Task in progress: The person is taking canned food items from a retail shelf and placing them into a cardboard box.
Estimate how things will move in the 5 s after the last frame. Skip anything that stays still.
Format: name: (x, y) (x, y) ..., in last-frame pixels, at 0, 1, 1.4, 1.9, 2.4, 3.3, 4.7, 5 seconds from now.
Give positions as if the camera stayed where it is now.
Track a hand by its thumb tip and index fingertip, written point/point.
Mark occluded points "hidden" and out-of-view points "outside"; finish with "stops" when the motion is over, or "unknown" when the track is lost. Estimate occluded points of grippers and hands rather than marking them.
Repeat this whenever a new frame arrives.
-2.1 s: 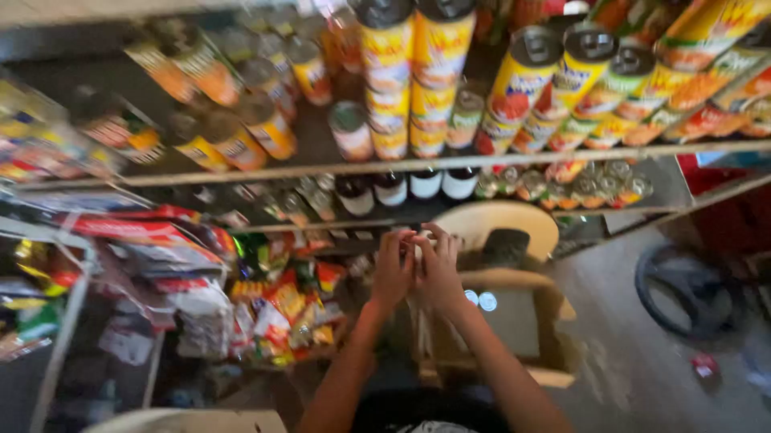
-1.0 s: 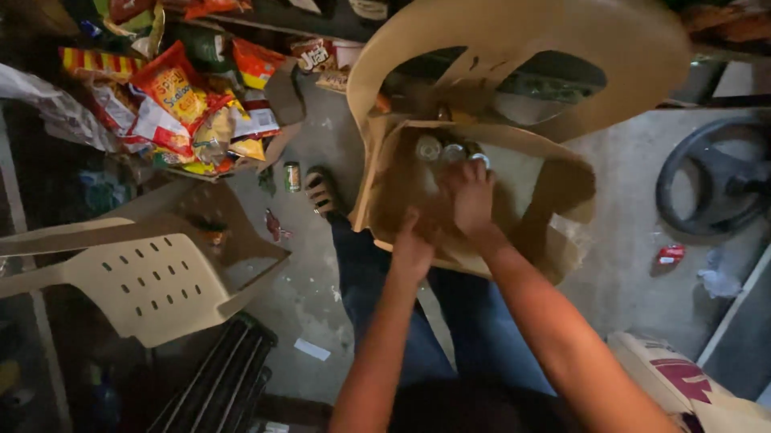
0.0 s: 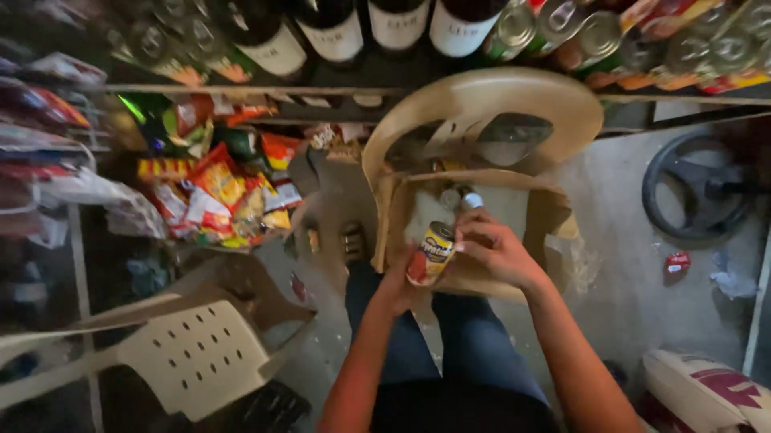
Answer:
yellow and red Argentina can: (431, 254) outside outside outside stops
Young's Town sardine can: (472, 202) (472, 202) (472, 202) (472, 202) (472, 202) (487, 184) (437, 200) (454, 178)
left hand: (411, 243)/(441, 248) outside outside (150, 78)/outside (411, 225)/(417, 225) (432, 219)/(436, 212) (433, 235)/(435, 195) (456, 225)/(454, 175)
right hand: (459, 248)/(459, 244) (169, 108)/outside (206, 103)/outside (240, 154)/(226, 78) (424, 246)/(418, 237) (481, 212)/(464, 198) (462, 227)/(463, 186) (486, 230)/(477, 187)

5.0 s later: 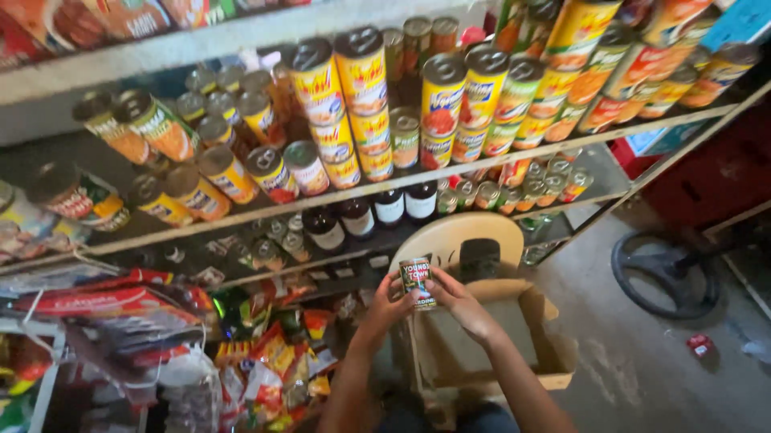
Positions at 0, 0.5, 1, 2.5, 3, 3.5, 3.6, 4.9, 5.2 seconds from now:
Young's Town sardine can: (418, 284) (504, 187) outside hidden hidden hidden hidden outside outside
Young's Town sardine can: (456, 313) (456, 313) (456, 313) (456, 313) (456, 313) (457, 290) (458, 297) outside outside
left hand: (415, 291)/(408, 270) (511, 208)/(488, 173) outside (495, 252)/(493, 238) (426, 333)/(426, 326) (429, 325)/(433, 320) (427, 334)/(430, 329) outside outside
right hand: (430, 284)/(420, 269) (511, 232)/(526, 175) outside (522, 257)/(519, 233) (477, 346)/(469, 337) (447, 299)/(444, 273) (450, 293)/(446, 277) outside outside

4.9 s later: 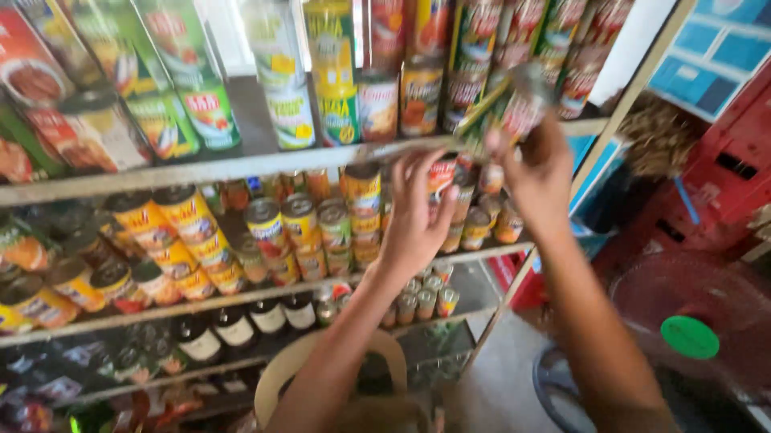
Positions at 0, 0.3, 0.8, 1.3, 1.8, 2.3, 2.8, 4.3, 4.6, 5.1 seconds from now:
Young's Town sardine can: (506, 111) outside outside outside hidden hidden hidden hidden hidden hidden
short yellow-orange can: (145, 224) (145, 224) (145, 224) (145, 224) (145, 224) (145, 224) hidden (155, 254) (285, 376) outside
left hand: (450, 190)/(436, 151) (494, 144)/(486, 85) (488, 155)/(468, 105) (477, 157)/(460, 108) (415, 229)/(427, 196) (212, 281)/(194, 255) (113, 180)/(34, 133) (169, 269)/(128, 246) (288, 391)/(274, 361) outside
right hand: (489, 134)/(509, 106) outside outside (462, 10)/outside (456, 145)/(480, 97) (257, 259)/(239, 244) (98, 144)/(72, 112) (187, 283)/(187, 243) (283, 390)/(290, 353) outside

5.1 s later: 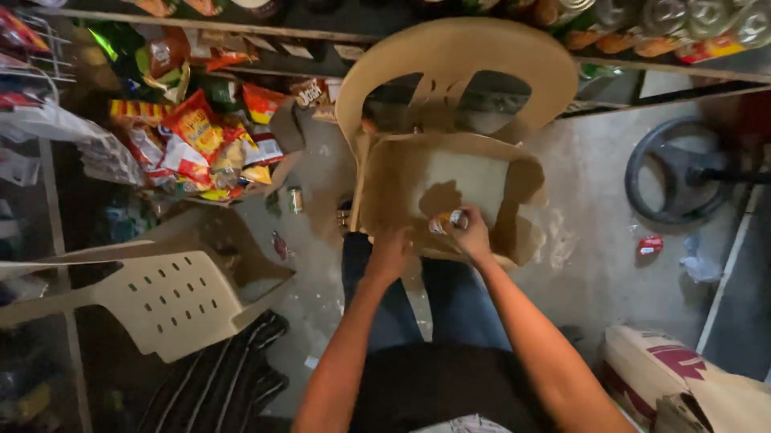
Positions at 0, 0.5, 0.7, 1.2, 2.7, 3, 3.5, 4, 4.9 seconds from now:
short yellow-orange can: (451, 221) (421, 162) (411, 156) hidden hidden hidden (417, 153) stops
short yellow-orange can: hidden hidden hidden hidden (362, 116) (438, 215) (433, 209) (405, 175) (413, 170)
left hand: (412, 242)/(411, 225) (407, 218)/(405, 202) (403, 199)/(401, 180) (384, 181)/(389, 160) (389, 144)/(337, 54) (435, 231)/(430, 194) (424, 229)/(418, 201) (402, 212)/(402, 194) (407, 116)/(404, 59)
right hand: (444, 222)/(461, 208) (412, 165)/(423, 144) (407, 167)/(421, 138) (396, 172)/(386, 153) (376, 155)/(420, 78) (428, 230)/(446, 193) (421, 212)/(432, 195) (410, 193)/(414, 175) (421, 116)/(424, 74)

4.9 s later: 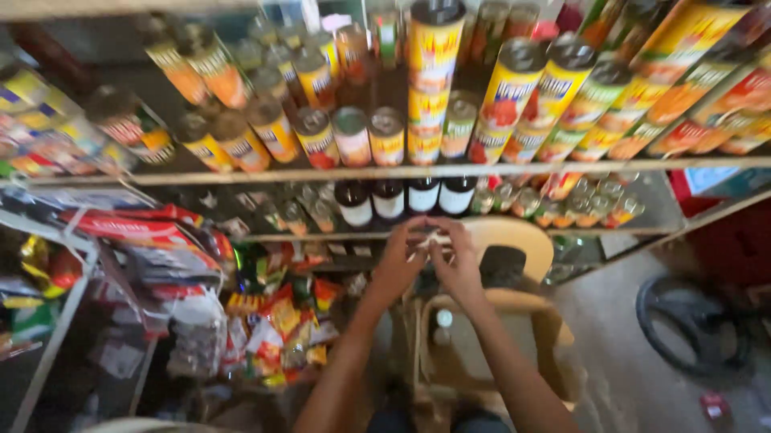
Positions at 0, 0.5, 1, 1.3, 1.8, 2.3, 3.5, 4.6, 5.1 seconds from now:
short yellow-orange can: (435, 42) (423, 29) (417, 38) (411, 95) (462, 312) (459, 351) (439, 343) stops
short yellow-orange can: (428, 106) (428, 106) (428, 106) (428, 106) (428, 106) (428, 106) (428, 106) (441, 129) (476, 314)
left hand: (426, 249)/(419, 220) (451, 57)/outside (443, 58)/(397, 16) (437, 128)/(404, 85) (463, 330)/(453, 295) (439, 360)/(436, 343) (429, 262)/(428, 236) (420, 219)/(424, 208) (434, 334)/(438, 325)
right hand: (434, 245)/(431, 222) (411, 149)/(418, 107) (403, 166)/(412, 125) (429, 191)/(445, 158) (464, 324)/(471, 287) (448, 351)/(455, 332) (457, 244)/(450, 236) (444, 162)/(482, 108) (478, 335)/(485, 308)

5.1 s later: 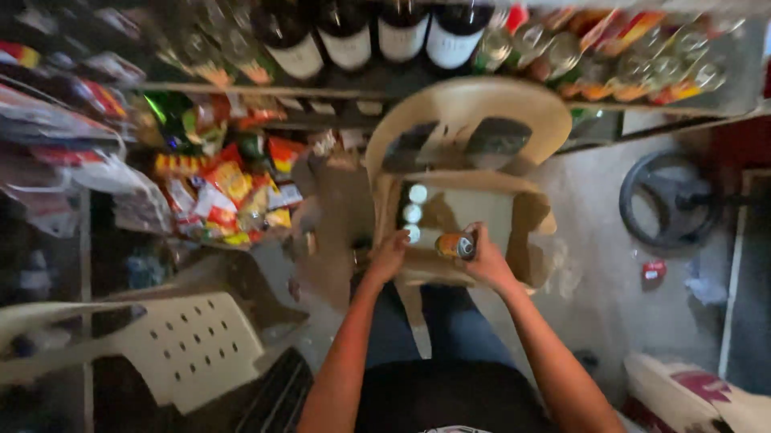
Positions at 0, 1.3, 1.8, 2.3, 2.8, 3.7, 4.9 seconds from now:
short yellow-orange can: (455, 245) (411, 248) stops
short yellow-orange can: outside outside outside outside outside (397, 151) (437, 233)
left hand: (405, 241)/(411, 230) (430, 252)/(419, 235) (425, 255)/(418, 236) (419, 205)/(419, 185) outside (422, 172)/(393, 107) (446, 253)/(428, 236)
right hand: (453, 258)/(468, 228) (425, 191)/(434, 179) (428, 200)/(432, 192) (425, 204)/(424, 189) (383, 79)/(379, 40) (402, 213)/(435, 142) (436, 236)/(432, 222)

